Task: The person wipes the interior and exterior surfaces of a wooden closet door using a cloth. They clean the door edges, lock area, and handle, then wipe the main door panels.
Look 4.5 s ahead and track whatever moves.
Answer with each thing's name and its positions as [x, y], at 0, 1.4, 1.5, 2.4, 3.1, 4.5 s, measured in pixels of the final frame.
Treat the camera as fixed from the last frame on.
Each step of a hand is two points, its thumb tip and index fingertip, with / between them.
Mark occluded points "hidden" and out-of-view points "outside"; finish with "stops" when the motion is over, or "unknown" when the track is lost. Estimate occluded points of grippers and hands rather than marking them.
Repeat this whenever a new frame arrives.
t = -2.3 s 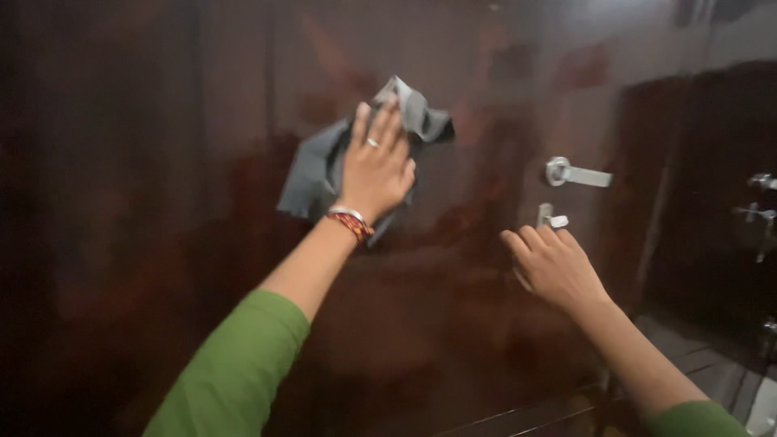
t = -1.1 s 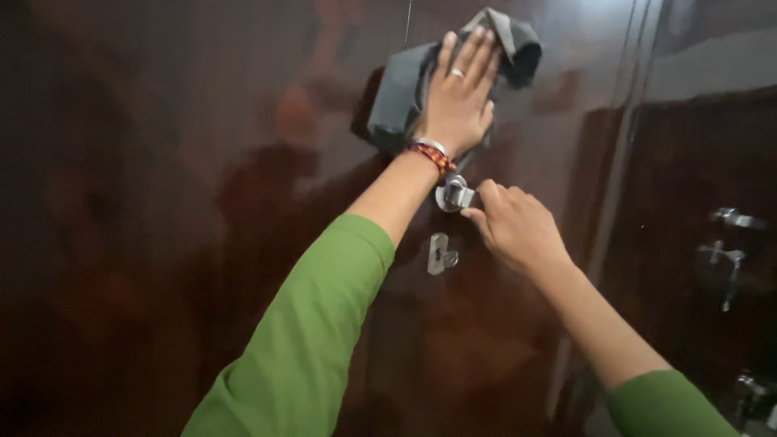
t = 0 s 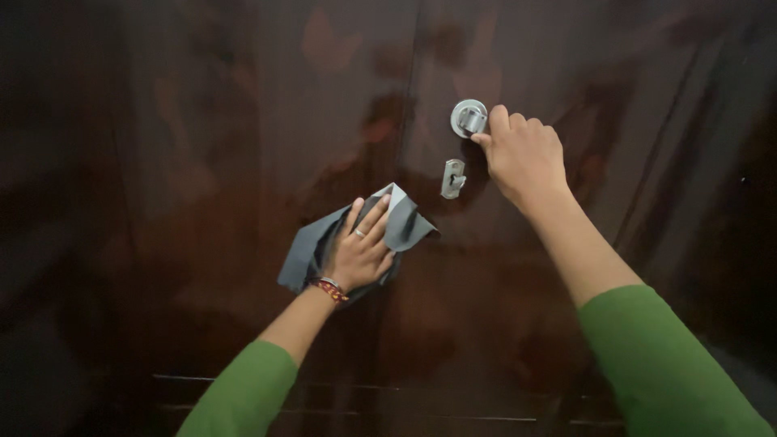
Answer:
grey cleaning cloth: [354, 243] [415, 201] [417, 199] [430, 234] [430, 226] [409, 246]
dark wooden closet door: [516, 182] [538, 188] [542, 192] [536, 197] [549, 206] [515, 199]
silver lever door handle: [488, 121] [523, 131] [529, 132] [528, 142] [528, 142] [500, 147]
small silver key: [459, 182] [459, 182] [459, 182] [487, 181] [507, 190] [473, 193]
left hand: [394, 252]/[398, 223] [451, 208]/[453, 177] [457, 210]/[457, 171] [458, 237]/[473, 211] [465, 226]/[460, 194] [437, 228]/[417, 218]
right hand: [473, 137]/[500, 133] [527, 159]/[543, 149] [528, 156]/[547, 149] [497, 181]/[495, 202] [512, 185]/[516, 202] [490, 177]/[505, 179]

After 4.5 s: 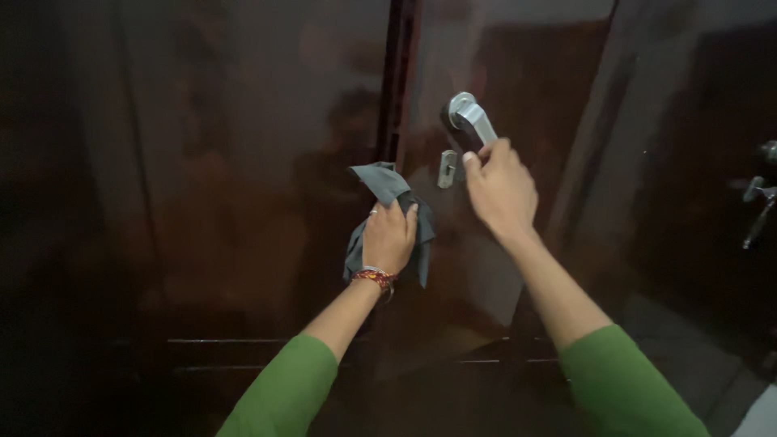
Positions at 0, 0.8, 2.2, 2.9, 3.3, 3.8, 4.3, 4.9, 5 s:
grey cleaning cloth: [388, 225] [411, 225] [517, 155] outside [405, 63] outside outside outside outside
dark wooden closet door: [488, 176] [700, 184] outside stops
silver lever door handle: [477, 125] [741, 152] hidden hidden hidden hidden hidden hidden hidden
left hand: [416, 206]/[396, 197] [446, 207]/[461, 186] [345, 73]/[333, 21] [336, 52]/outside [324, 58]/[306, 6] [327, 52]/[325, 3] outside outside outside
right hand: [467, 155]/[482, 157] [512, 231]/[515, 228] [488, 138]/[516, 86] outside [378, 72]/[358, 13] outside outside outside outside

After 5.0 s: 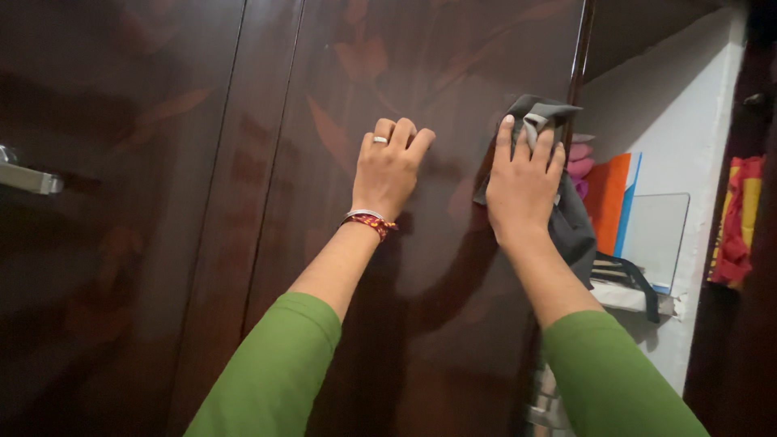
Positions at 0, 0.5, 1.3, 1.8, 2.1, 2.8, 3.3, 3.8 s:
grey cleaning cloth: [544, 188] [543, 186] [541, 192] [543, 198] [545, 199] [521, 218] [513, 215] [516, 213]
left hand: [411, 151]/[427, 139] [411, 151]/[428, 137] [412, 151]/[420, 128] [414, 153]/[426, 130] [411, 153]/[424, 132] [431, 158]/[451, 139] [493, 97]/[507, 91] [496, 100]/[509, 91]
right hand: [503, 160]/[511, 118] [507, 164]/[513, 120] [535, 135]/[534, 109] [541, 136]/[532, 109] [541, 137]/[532, 109] [509, 169]/[516, 148] [496, 169]/[510, 151] [496, 166]/[512, 149]

